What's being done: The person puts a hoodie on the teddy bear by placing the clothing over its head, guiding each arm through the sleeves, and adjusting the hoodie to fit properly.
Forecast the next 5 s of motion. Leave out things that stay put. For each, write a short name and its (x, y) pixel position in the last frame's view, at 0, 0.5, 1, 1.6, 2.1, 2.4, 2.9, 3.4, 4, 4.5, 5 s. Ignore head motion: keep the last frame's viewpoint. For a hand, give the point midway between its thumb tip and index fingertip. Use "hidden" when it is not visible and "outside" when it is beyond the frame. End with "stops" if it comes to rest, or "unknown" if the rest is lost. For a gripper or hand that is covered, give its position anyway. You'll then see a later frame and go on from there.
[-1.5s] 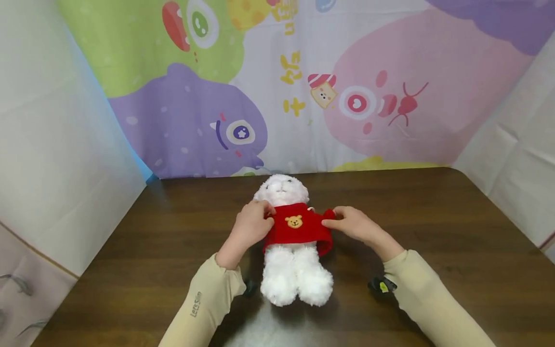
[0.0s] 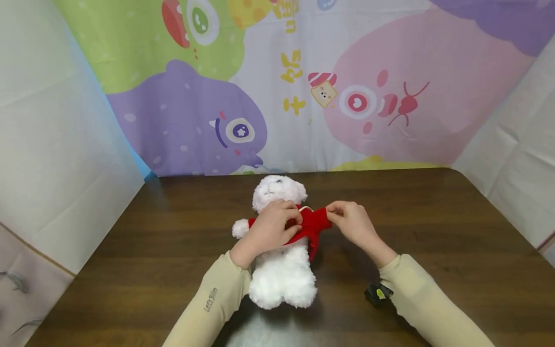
white teddy bear: (283, 249) (291, 257) (291, 261) (291, 256) (291, 257) (293, 257) (295, 259) (298, 260) (300, 260) (308, 255) (304, 252)
red hoodie with bear patch: (302, 228) (297, 237) (297, 241) (300, 233) (297, 238) (298, 237) (297, 243) (299, 243) (301, 243) (306, 236) (304, 232)
left hand: (297, 223) (307, 219) (322, 213) (303, 208) (311, 209) (307, 208) (314, 215) (310, 220) (310, 220) (291, 211) (275, 220)
right hand: (321, 212) (320, 210) (316, 209) (321, 205) (318, 207) (319, 206) (318, 207) (320, 204) (316, 212) (327, 218) (331, 223)

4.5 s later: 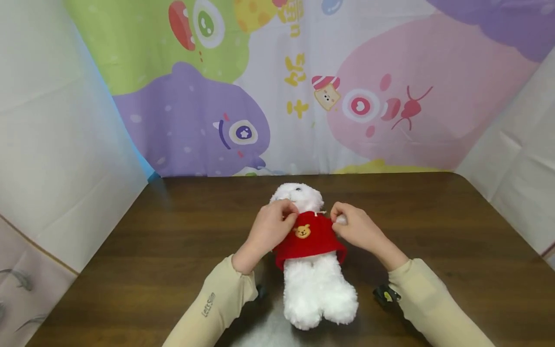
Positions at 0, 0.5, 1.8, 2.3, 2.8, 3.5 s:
left hand: (293, 213) (277, 222) (276, 225) (280, 226) (275, 221) (279, 221)
right hand: (329, 221) (333, 226) (288, 250) (331, 246) (328, 242) (319, 231)

